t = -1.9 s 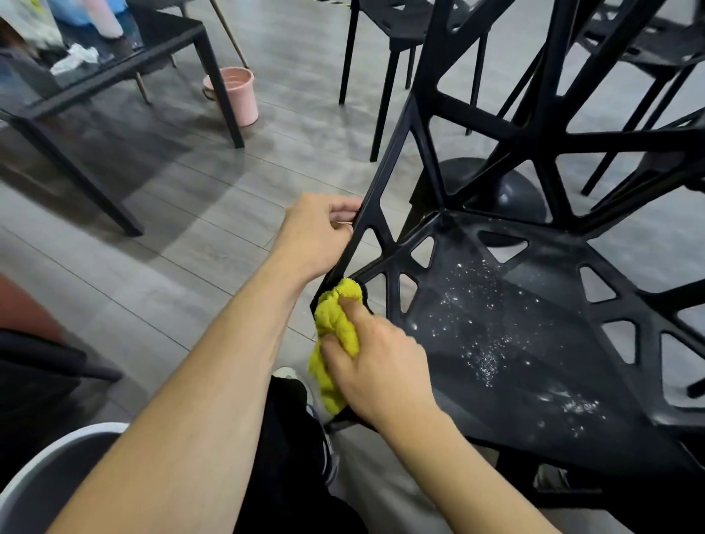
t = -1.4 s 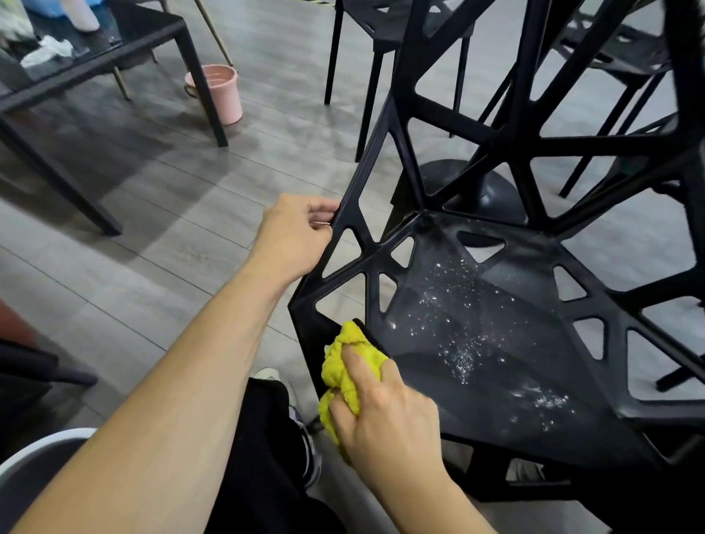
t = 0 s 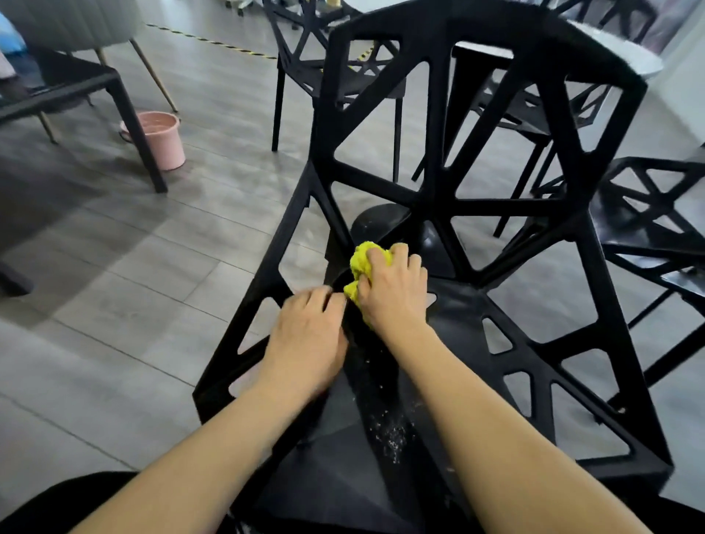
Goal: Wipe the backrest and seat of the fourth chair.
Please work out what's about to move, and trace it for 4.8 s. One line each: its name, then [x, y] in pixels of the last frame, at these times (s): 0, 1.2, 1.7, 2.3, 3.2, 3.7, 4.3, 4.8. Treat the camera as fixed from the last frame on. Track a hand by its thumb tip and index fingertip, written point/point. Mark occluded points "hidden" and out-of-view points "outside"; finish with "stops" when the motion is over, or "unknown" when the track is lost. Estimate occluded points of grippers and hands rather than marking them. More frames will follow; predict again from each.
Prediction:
yellow rag: [366, 266] [432, 314] [381, 346] [329, 369] [300, 479] [467, 493] [518, 480] [455, 319]
left hand: [332, 331]/[336, 303] [324, 333]/[333, 292] [313, 325]/[331, 282] [315, 336]/[331, 296] [308, 366]/[328, 336] [339, 380]/[344, 350] [396, 427]/[396, 385] [415, 427]/[400, 376]
right hand: [367, 281]/[376, 264] [426, 312]/[426, 286] [381, 350]/[377, 333] [315, 361]/[322, 332] [294, 480]/[305, 454] [465, 492]/[459, 461] [511, 479]/[507, 445] [452, 326]/[463, 308]

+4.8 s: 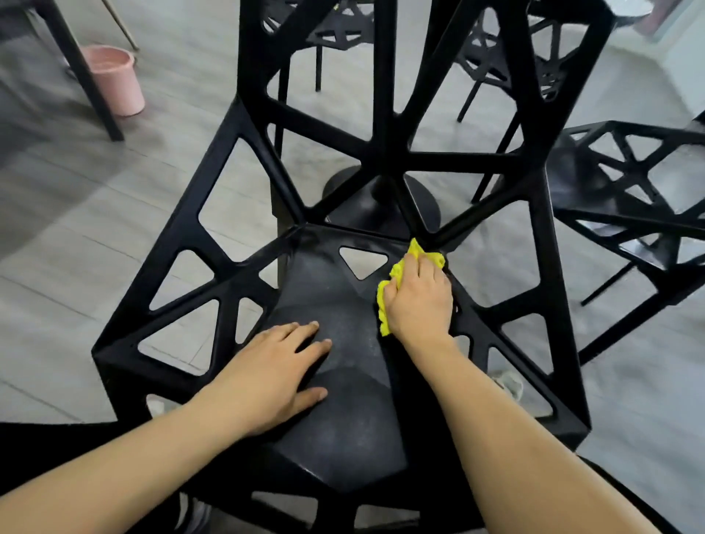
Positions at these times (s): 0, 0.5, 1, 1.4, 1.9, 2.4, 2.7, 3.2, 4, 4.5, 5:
yellow rag: [401, 281] [392, 269] [306, 259] [411, 262] [409, 269] [381, 291] [270, 308] [251, 407] [420, 458] [445, 416] [546, 340]
left hand: [334, 385]/[333, 335] [331, 384]/[334, 327] [329, 378]/[332, 323] [325, 394]/[312, 355] [331, 383]/[324, 336] [284, 315]/[296, 286] [240, 297]/[258, 266] [237, 289]/[261, 264] [365, 408]/[370, 379] [364, 401]/[357, 381] [428, 357]/[422, 321]
right hand: [396, 287]/[411, 269] [394, 254]/[407, 248] [297, 235]/[302, 224] [375, 239]/[381, 233] [404, 239]/[416, 241] [374, 293]/[381, 267] [257, 315]/[260, 278] [234, 413]/[233, 373] [400, 453]/[414, 419] [447, 393]/[440, 371] [546, 327]/[580, 305]

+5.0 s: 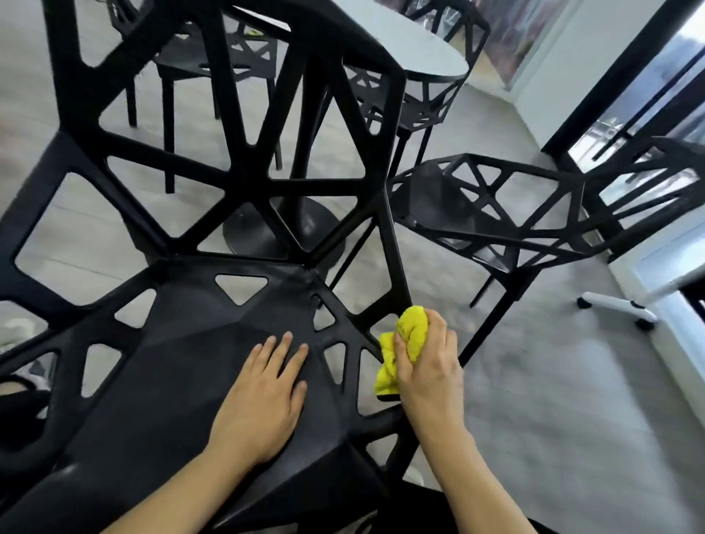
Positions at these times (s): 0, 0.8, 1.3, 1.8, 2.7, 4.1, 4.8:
yellow rag: [402, 347] [388, 291] [319, 296] [301, 292] [281, 304] [300, 309] [287, 284]
left hand: [303, 380]/[301, 345] [306, 368]/[303, 333] [289, 368]/[287, 339] [241, 354]/[227, 326] [235, 350]/[224, 325] stops
right hand: [400, 336]/[425, 312] [391, 274]/[405, 269] [313, 304]/[320, 271] [282, 274]/[297, 261] [271, 298]/[281, 275] [297, 307]/[300, 290] [284, 263]/[299, 256]

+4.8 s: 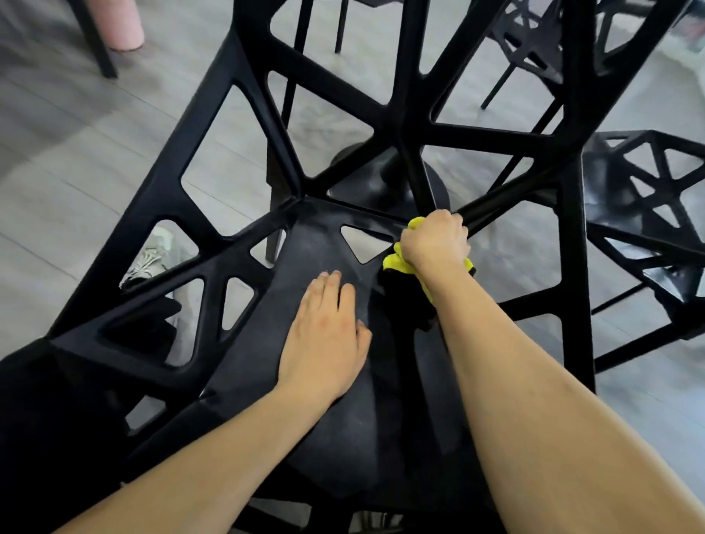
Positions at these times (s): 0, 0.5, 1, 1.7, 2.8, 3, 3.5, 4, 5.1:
yellow rag: [412, 255] [405, 250] [443, 279] [495, 405] [418, 464] [458, 470] [188, 446] [178, 392] [376, 234]
black geometric chair: [363, 270] [363, 270] [363, 270] [363, 270] [363, 270] [363, 270] [355, 282] [354, 275] [363, 261]
left hand: [354, 321]/[344, 293] [313, 326]/[315, 308] [323, 327]/[313, 306] [300, 350]/[304, 319] [249, 378]/[282, 348] [253, 379]/[290, 348] [75, 287]/[105, 243] [79, 286]/[100, 246] [279, 289]/[277, 252]
right hand: [417, 232]/[433, 227] [409, 251]/[422, 241] [426, 310]/[427, 283] [474, 426]/[487, 393] [417, 487]/[434, 436] [442, 480]/[465, 440] [136, 486]/[146, 433] [140, 419]/[156, 383] [325, 216]/[330, 205]

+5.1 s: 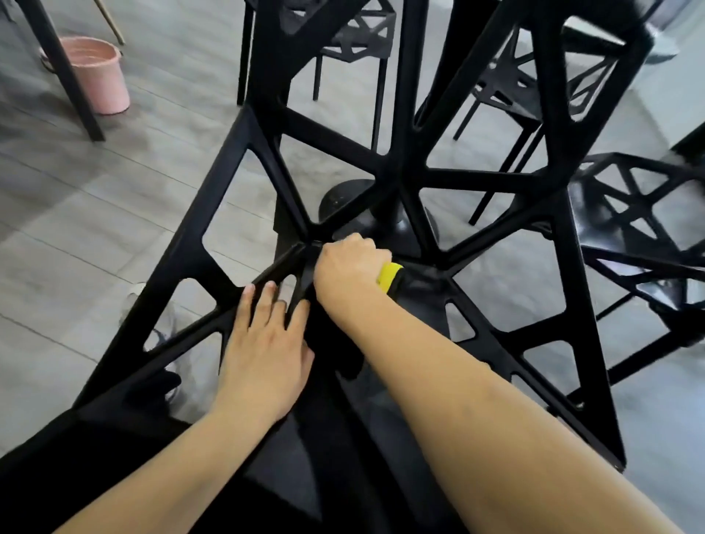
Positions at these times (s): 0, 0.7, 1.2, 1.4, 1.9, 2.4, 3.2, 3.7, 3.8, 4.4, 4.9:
yellow rag: [386, 277] [450, 300] [445, 297] [438, 302] [316, 264] [356, 343] [282, 385] [372, 442] [382, 429] [402, 277] outside
left hand: [299, 344]/[293, 306] [306, 338]/[297, 302] [309, 334]/[299, 301] [309, 338]/[299, 302] [297, 343]/[293, 319] [265, 386]/[275, 345] [235, 509]/[251, 450] [273, 466]/[284, 429] [277, 466]/[287, 422] [320, 254]/[328, 253] outside
right hand: [335, 265]/[337, 253] [439, 258]/[441, 280] [425, 269]/[435, 269] [427, 259]/[431, 277] [307, 261]/[317, 257] [349, 358]/[348, 344] [273, 383]/[277, 389] [362, 442]/[370, 406] [363, 441]/[373, 397] [394, 317]/[406, 247] outside

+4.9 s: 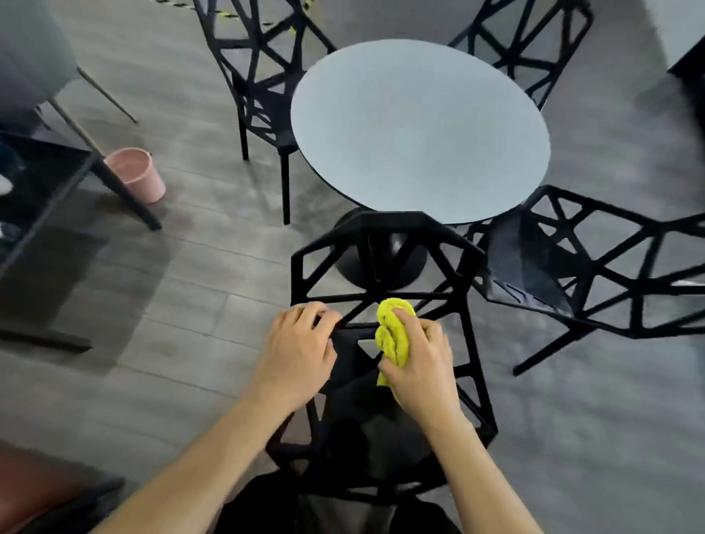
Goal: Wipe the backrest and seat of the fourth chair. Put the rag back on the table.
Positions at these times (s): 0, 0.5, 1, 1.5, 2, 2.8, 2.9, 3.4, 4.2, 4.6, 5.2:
yellow rag: [392, 335] [424, 324] [376, 280] [309, 243] [288, 279] [155, 353] [144, 359] [155, 476] [317, 505] [289, 458] [121, 332]
black geometric chair: [369, 369] [369, 369] [387, 365] [381, 357] [362, 367] [284, 338] [275, 326] [245, 334] [263, 349] [237, 325] [118, 294]
left hand: [325, 343]/[336, 319] [316, 297]/[335, 272] [341, 209]/[372, 217] [378, 211]/[407, 228] [338, 228]/[370, 238] [125, 283]/[148, 270] [96, 290]/[120, 274] [40, 321]/[102, 305] [102, 423]/[164, 394] [83, 368]/[140, 355] [77, 301]/[102, 302]
right hand: [386, 360]/[397, 310] [406, 338]/[439, 284] [366, 279]/[402, 252] [311, 224]/[347, 232] [287, 263]/[316, 260] [126, 360]/[153, 335] [107, 376]/[132, 345] [108, 485]/[115, 463] [280, 527]/[274, 505] [251, 478]/[248, 447] [120, 303]/[164, 279]

